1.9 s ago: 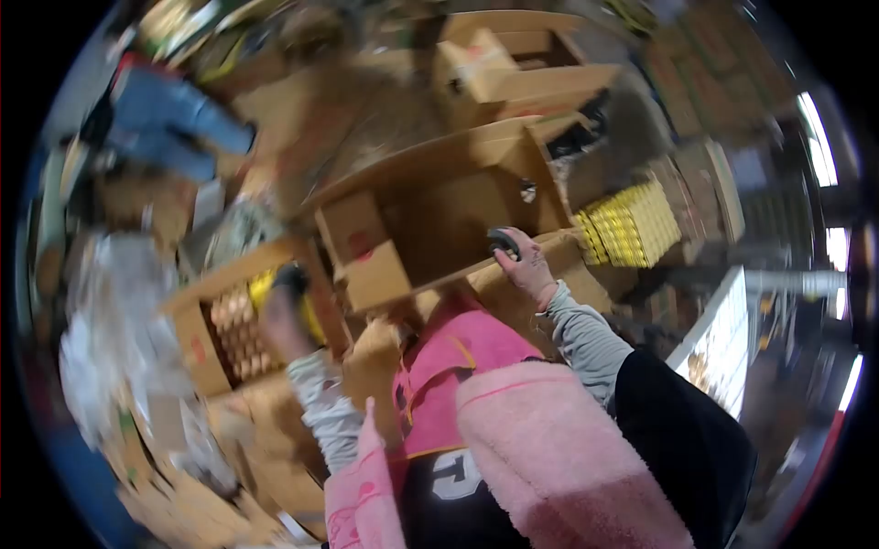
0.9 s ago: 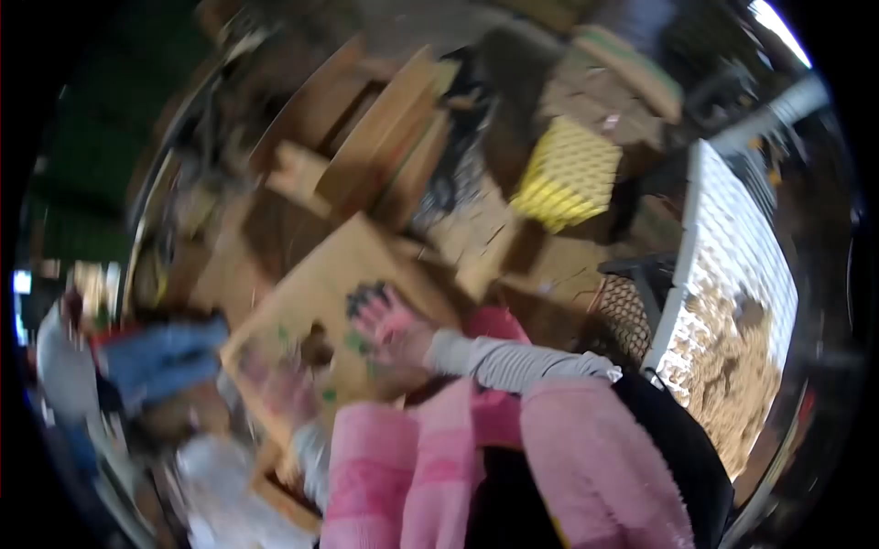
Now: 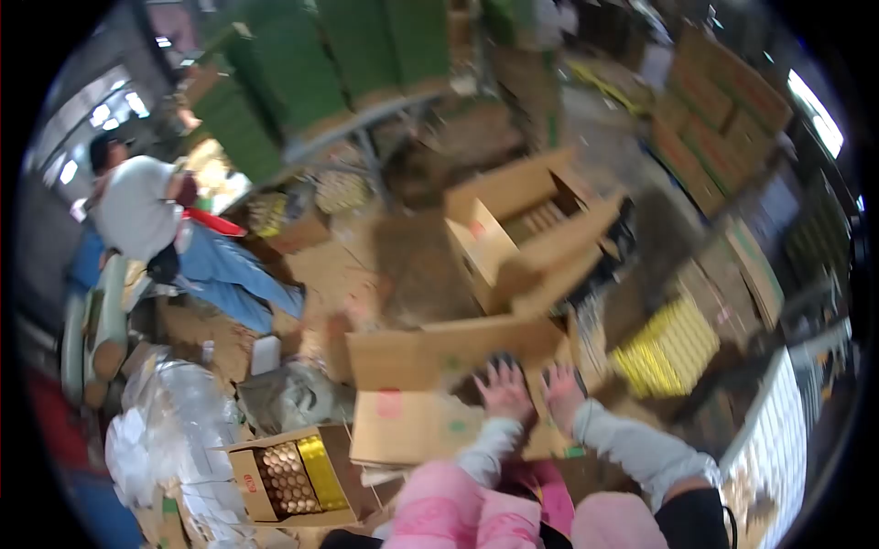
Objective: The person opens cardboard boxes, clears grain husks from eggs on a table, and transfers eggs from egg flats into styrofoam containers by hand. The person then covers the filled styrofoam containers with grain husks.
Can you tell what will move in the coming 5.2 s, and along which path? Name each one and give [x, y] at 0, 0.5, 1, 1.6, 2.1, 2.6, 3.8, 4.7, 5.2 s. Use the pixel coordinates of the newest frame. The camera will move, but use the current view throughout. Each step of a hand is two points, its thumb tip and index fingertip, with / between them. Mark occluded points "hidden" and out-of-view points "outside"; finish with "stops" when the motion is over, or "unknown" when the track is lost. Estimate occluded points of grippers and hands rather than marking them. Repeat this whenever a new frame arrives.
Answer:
empty cardboard box: [460, 391] [422, 394] [605, 434] [512, 388] [613, 403] [603, 431] hidden [682, 462] [835, 331]
left hand: [522, 387]/[508, 361] [470, 381]/[458, 361] [520, 381]/[519, 365] [318, 289]/[335, 292] [621, 393]/[623, 387] [581, 401]/[575, 393] unknown
right hand: [545, 388]/[545, 372] [570, 387]/[566, 377] [653, 441]/[651, 424] outside/[743, 548] [643, 400]/[659, 403] [638, 401]/[639, 397] unknown

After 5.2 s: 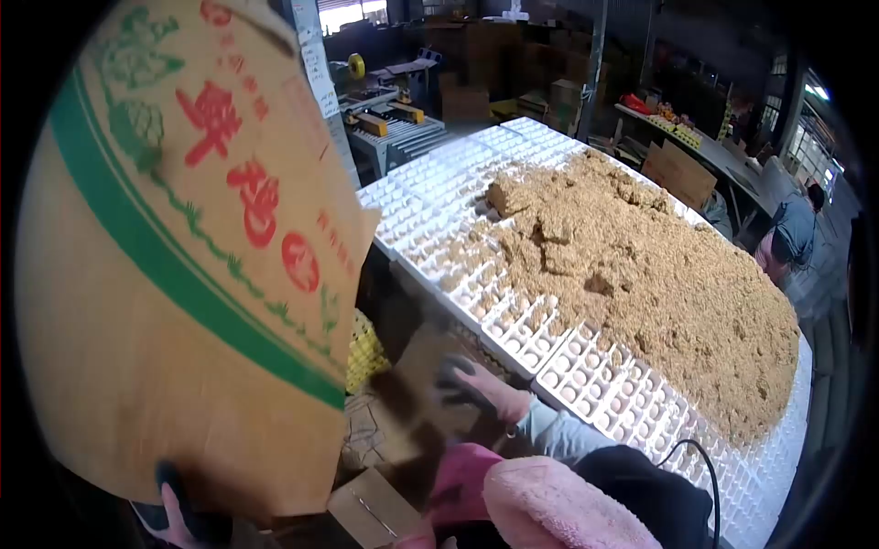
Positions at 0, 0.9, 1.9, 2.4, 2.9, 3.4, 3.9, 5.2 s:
empty cardboard box: [199, 261] [551, 92] hidden hidden hidden hidden hidden hidden
stack of yellow egg flats: [363, 350] [363, 350] [334, 340] [338, 351] [320, 313] [339, 324] [328, 318] hidden
pile of grain husks: [646, 274] [646, 274] [646, 274] [646, 274] [646, 274] [646, 274] [646, 274] [569, 212]
left hand: [162, 488]/[141, 469] [479, 108]/[485, 103] [310, 365]/[314, 368] [325, 356]/[334, 362] [292, 329]/[289, 331] [316, 337]/[307, 335] [302, 327]/[293, 323] [469, 218]/[482, 205]
right hand: [443, 369]/[440, 344] [541, 171]/[548, 175] [378, 320]/[382, 322] [374, 329]/[375, 330] [350, 301]/[358, 301] [369, 311]/[375, 307] [344, 255]/[349, 248] [477, 227]/[481, 215]

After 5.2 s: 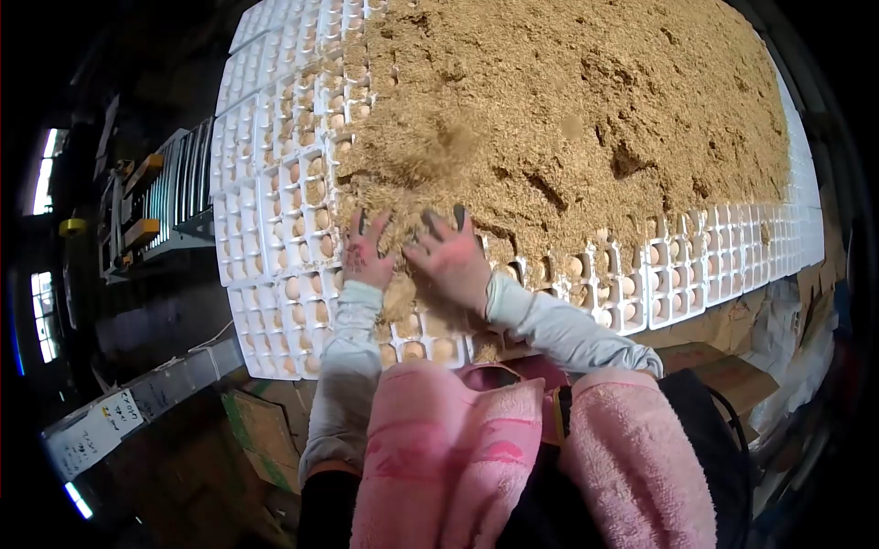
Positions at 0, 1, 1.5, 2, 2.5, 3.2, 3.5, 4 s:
pile of grain husks: [563, 117] [540, 202] [537, 206] [673, 132] [694, 134] [725, 137] [719, 140] [719, 140]
white styrofoam egg tray: hidden hidden hidden [689, 325] [600, 278] [759, 305] [573, 263] [657, 168]
left hand: [395, 249]/[385, 212] [396, 363]/[402, 315] [439, 283]/[434, 242] [503, 191]/[484, 164] [570, 230]/[588, 194] [504, 195]/[472, 164] [521, 290]/[495, 243] [627, 261]/[599, 216]
right hand: [433, 260]/[414, 237] [433, 332]/[423, 309] [485, 351]/[483, 325] [657, 350]/[664, 346] [581, 305]/[580, 300] [734, 369]/[736, 367] [632, 363]/[635, 360] [659, 259]/[676, 224]

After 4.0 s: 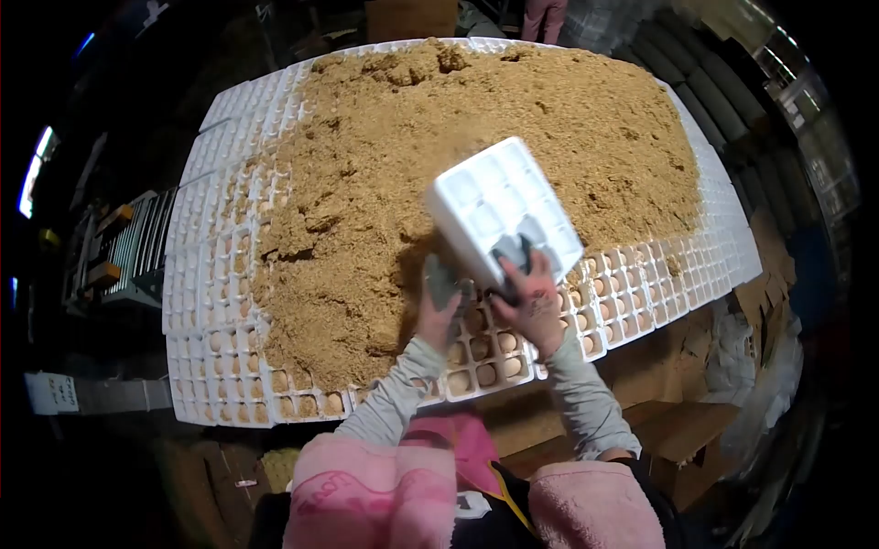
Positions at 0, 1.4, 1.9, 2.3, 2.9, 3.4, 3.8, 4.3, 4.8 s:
pile of grain husks: [439, 172] [294, 234] [364, 222] [265, 231] [286, 210] [280, 268] [305, 268] [294, 266] [238, 248]
white styrofoam egg tray: [504, 220] [303, 144] [555, 191] [309, 215] [195, 176] [197, 216] [313, 249] [259, 268] [207, 268]
left hand: [460, 296]/[439, 266] [328, 338]/[312, 307] [338, 343]/[318, 308] [177, 286]/[167, 275] [177, 221]/[176, 217] [195, 341]/[190, 324] [236, 323]/[224, 302] [220, 355]/[206, 332] [201, 344]/[186, 323]
right hand: [502, 293]/[506, 256] [280, 190]/[279, 180] [515, 230]/[522, 203] [271, 270]/[270, 239] [189, 220]/[186, 207] [208, 251]/[194, 243] [327, 307]/[307, 288] [253, 331]/[242, 307] [216, 306]/[197, 305]

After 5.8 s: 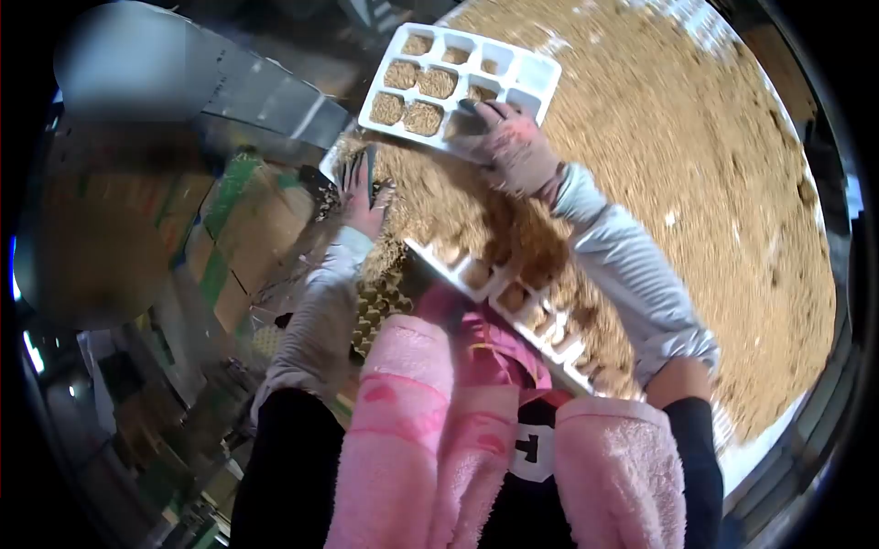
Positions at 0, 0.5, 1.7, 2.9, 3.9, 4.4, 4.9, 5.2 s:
pile of grain husks: [632, 192] [653, 284] [612, 169] [650, 118] [689, 305] [720, 359] [751, 318] [751, 318]
white styrofoam egg tray: [460, 93] [703, 340] [532, 34] outside [709, 340] [700, 474] [748, 434] [748, 417]
white styrofoam lid: hidden hidden hidden [763, 350] [763, 350] [763, 350] [758, 340] [734, 270]
left hand: [383, 189]/[359, 152] [578, 378]/[615, 347] [429, 162]/[410, 112] [445, 76]/[441, 42] [607, 388]/[648, 338] [699, 413]/[725, 396] [729, 391]/[750, 376] [710, 341]/[734, 326]
right hand: [489, 177]/[460, 144] [671, 400]/[677, 382] [524, 101]/[511, 68] [627, 24]/[610, 10] [692, 394]/[693, 383] [668, 486]/[683, 483] [721, 445]/[734, 443] [721, 426]/[735, 422]

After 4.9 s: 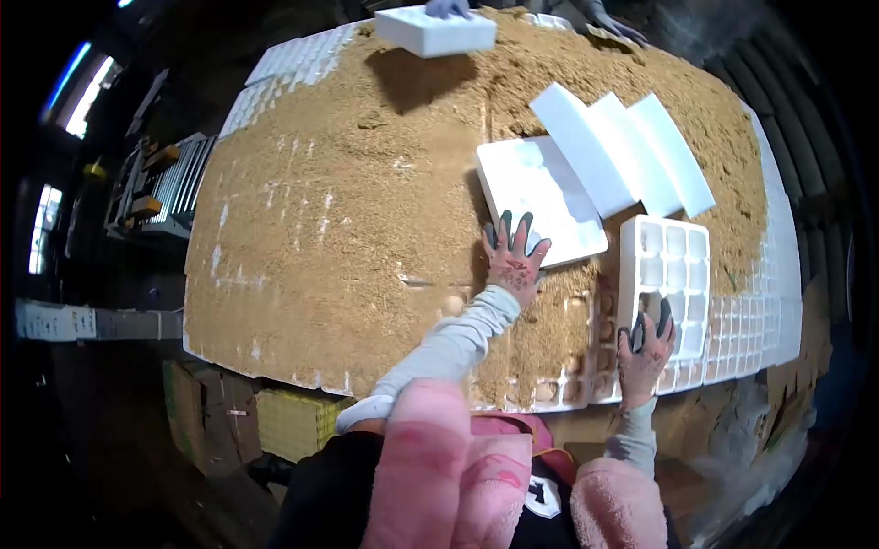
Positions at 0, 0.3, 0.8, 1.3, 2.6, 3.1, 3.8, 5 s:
pile of grain husks: [439, 206] [439, 206] [482, 277] [477, 241] [453, 262] [738, 284] stops
white styrofoam egg tray: [665, 285] [652, 270] [626, 285] [585, 331] [593, 322] [596, 344] hidden hidden
white styrofoam lid: [540, 199] [399, 196] [357, 234] [357, 234] [357, 234] [357, 234] hidden hidden
egg flat filled with eggs: hidden hidden hidden hidden hidden [699, 525] [673, 526] [701, 539]
left hand: [542, 281]/[543, 240] [388, 276]/[375, 244] [398, 346]/[361, 329] [484, 363]/[484, 330] [499, 394]/[508, 364] [415, 320]/[409, 302] [675, 511]/[677, 506] [699, 528]/[698, 508]
right hand: [627, 338]/[645, 317] [617, 316]/[629, 294] [615, 365]/[612, 348] [594, 404]/[588, 389] [569, 378]/[576, 350] [581, 398]/[596, 363] [656, 530]/[655, 530] [680, 540]/[680, 540]

